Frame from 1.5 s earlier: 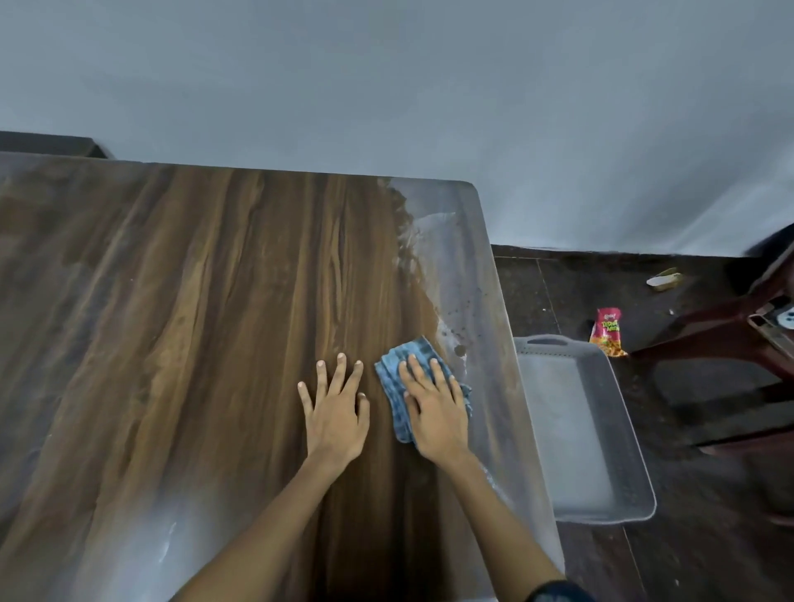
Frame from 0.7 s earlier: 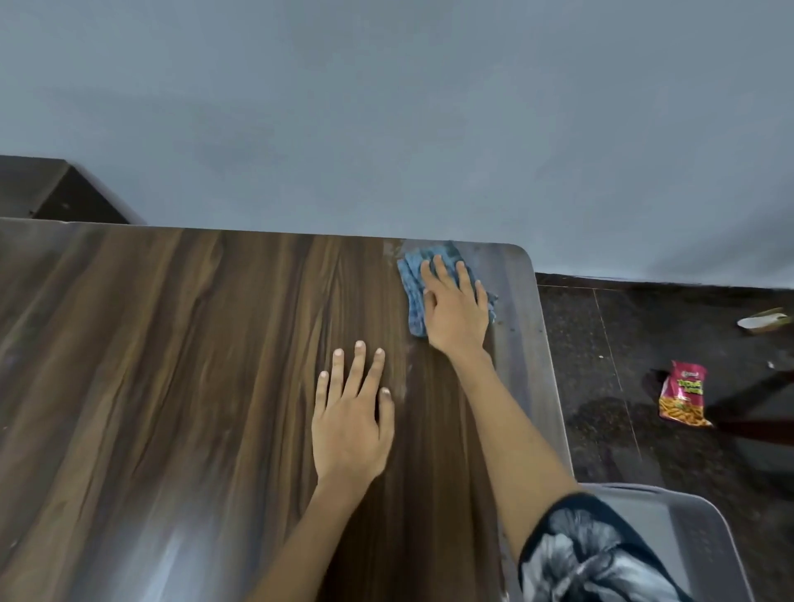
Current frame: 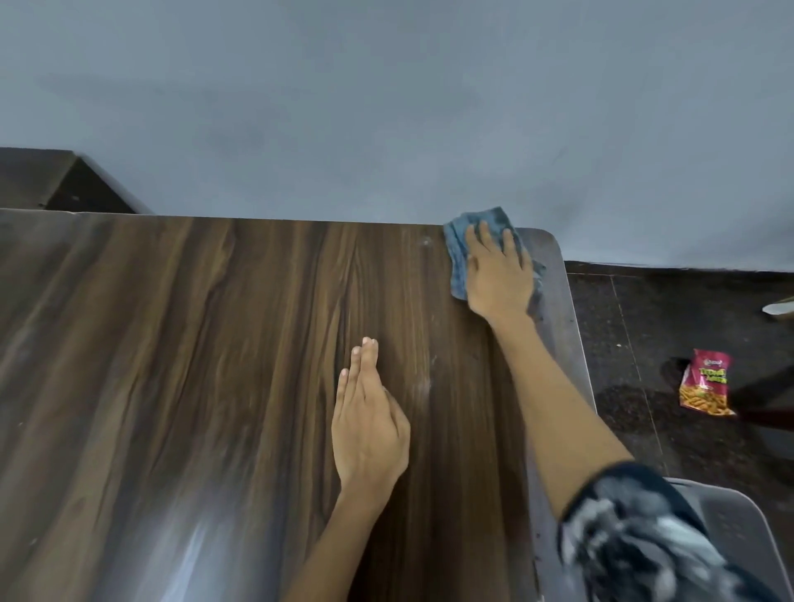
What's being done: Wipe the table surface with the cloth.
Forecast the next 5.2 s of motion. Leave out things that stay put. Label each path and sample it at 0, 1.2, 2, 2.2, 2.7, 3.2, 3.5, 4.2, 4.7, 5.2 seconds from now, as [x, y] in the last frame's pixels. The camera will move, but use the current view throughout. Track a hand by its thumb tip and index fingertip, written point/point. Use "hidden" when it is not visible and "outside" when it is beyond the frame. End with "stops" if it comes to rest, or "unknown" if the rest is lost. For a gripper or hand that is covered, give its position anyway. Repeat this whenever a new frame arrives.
blue checked cloth: [488, 253] [483, 339] [432, 601] outside outside outside outside outside outside outside
left hand: [376, 389]/[370, 343] [356, 501]/[351, 445] [340, 596]/[348, 527] outside/[346, 546] outside outside outside outside outside outside
right hand: [474, 260]/[472, 226] [460, 353]/[458, 305] outside/[394, 579] outside/[484, 562] outside outside outside outside outside outside

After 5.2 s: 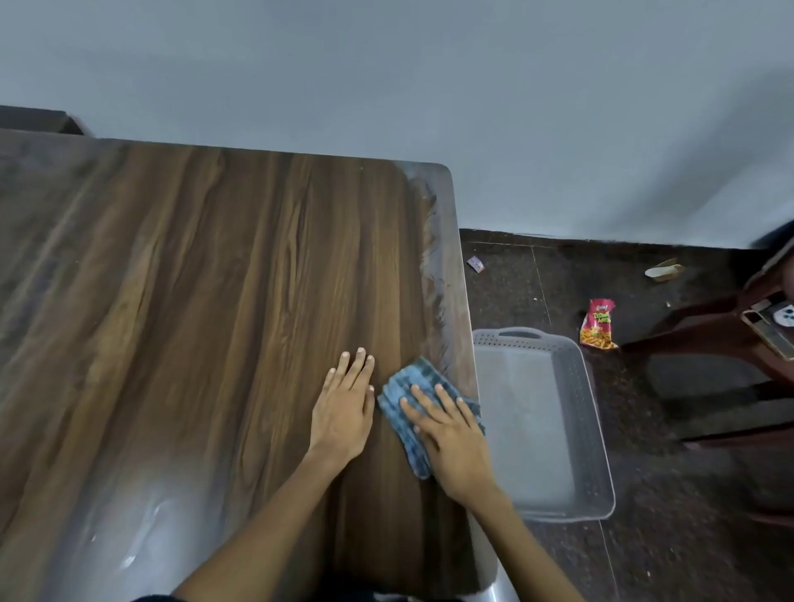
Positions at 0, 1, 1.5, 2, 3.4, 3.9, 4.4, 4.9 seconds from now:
blue checked cloth: [423, 408] [415, 168] [439, 179] [446, 184] [421, 246] [446, 285] [447, 358] [424, 435]
left hand: [368, 380]/[365, 348] [401, 233]/[384, 211] [400, 230]/[384, 209] [387, 233]/[378, 216] [372, 280]/[366, 262] [366, 308]/[358, 290] [355, 350]/[349, 328] [344, 383]/[339, 356]
right hand: [418, 434]/[403, 405] [404, 172]/[397, 155] [425, 190]/[430, 160] [425, 189]/[445, 160] [405, 272]/[403, 232] [428, 291]/[432, 261] [431, 364]/[436, 344] [409, 463]/[406, 414]

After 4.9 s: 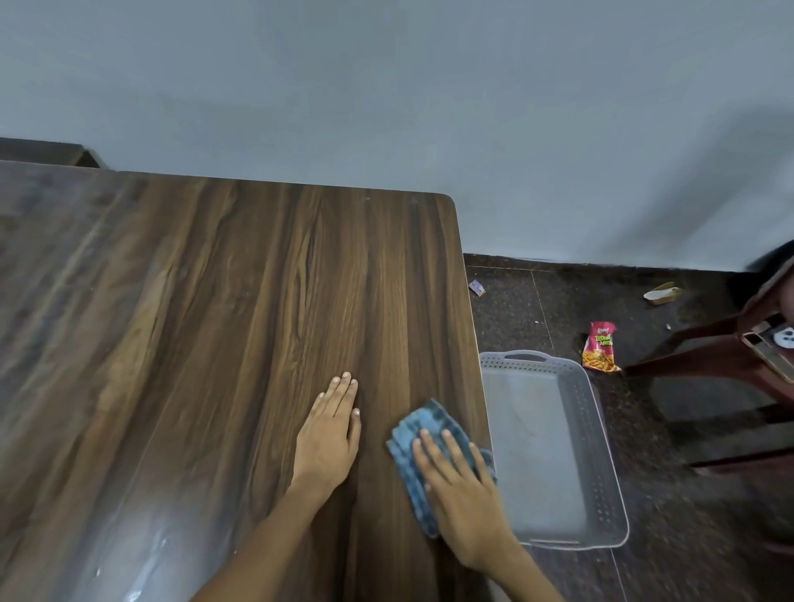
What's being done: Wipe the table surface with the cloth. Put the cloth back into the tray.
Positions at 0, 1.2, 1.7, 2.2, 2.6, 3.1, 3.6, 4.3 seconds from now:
blue checked cloth: [435, 459] [422, 565] [403, 568] [486, 589] [450, 512] [350, 344] [119, 273] [71, 354]
left hand: [355, 407]/[349, 380] [340, 456]/[339, 419] [331, 483]/[329, 444] [323, 534]/[315, 494] [320, 539]/[308, 482] [242, 386]/[236, 351] [62, 292]/[69, 279] [66, 338]/[71, 341]
right hand: [420, 488]/[417, 437] outside/[402, 548] outside/[380, 550] outside/[462, 580] [431, 537]/[430, 474] [330, 355]/[342, 316] [81, 280]/[113, 253] [70, 338]/[91, 341]

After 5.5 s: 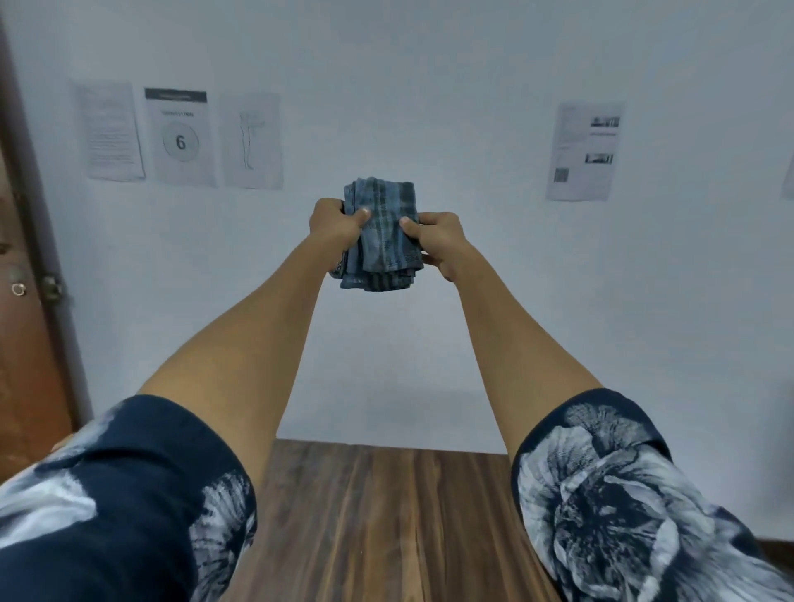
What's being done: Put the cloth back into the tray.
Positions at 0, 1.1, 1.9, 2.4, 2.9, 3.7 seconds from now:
blue checked cloth: [378, 233] [557, 359] outside outside outside outside
left hand: [368, 207]/[364, 220] [544, 336]/[539, 344] outside outside outside outside
right hand: [402, 221]/[401, 226] [582, 350]/[579, 352] outside outside outside outside

